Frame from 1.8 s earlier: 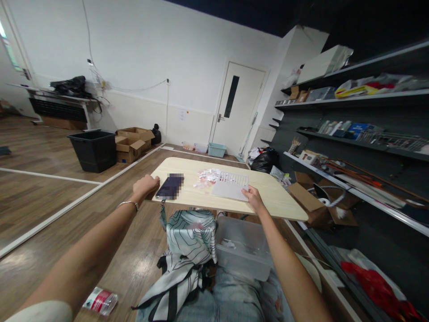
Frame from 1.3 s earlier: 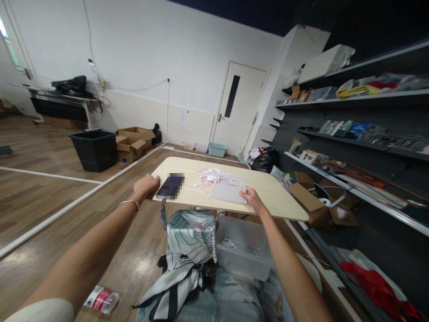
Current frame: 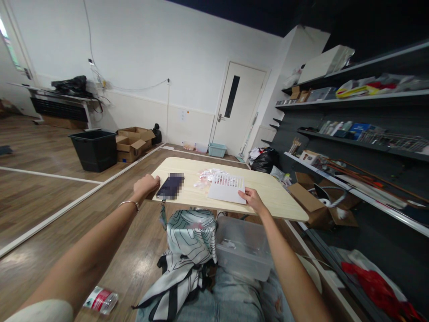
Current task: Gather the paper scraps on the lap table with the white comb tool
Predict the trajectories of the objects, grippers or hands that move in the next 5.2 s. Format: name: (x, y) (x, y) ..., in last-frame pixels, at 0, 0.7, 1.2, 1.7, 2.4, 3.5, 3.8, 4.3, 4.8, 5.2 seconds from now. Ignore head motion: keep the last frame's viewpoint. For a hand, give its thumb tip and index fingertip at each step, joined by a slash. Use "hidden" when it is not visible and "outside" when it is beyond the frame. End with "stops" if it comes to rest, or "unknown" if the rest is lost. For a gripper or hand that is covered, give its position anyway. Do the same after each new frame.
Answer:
right hand: (237, 192)/(235, 190) (236, 196)/(234, 197) (236, 196)/(235, 197) (236, 198)/(235, 200) (237, 196)/(236, 197) (239, 192)/(237, 191) (238, 193)/(236, 194) (238, 192)/(236, 192) (238, 193)/(235, 193) (238, 191)/(239, 195)

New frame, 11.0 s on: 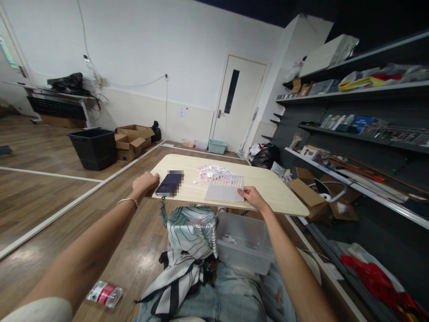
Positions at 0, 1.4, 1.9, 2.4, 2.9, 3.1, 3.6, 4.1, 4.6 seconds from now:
white plastic comb tool: (225, 188) (226, 190) (236, 176) (235, 178) (233, 179) (232, 179) (230, 181) (230, 184) (230, 188)
right hand: (237, 190)/(235, 193) (237, 191)/(237, 197) (245, 181)/(242, 182) (246, 180)/(242, 181) (244, 182)/(240, 181) (243, 183)/(239, 181) (240, 186)/(237, 184) (238, 189)/(238, 188) (242, 191)/(240, 191)

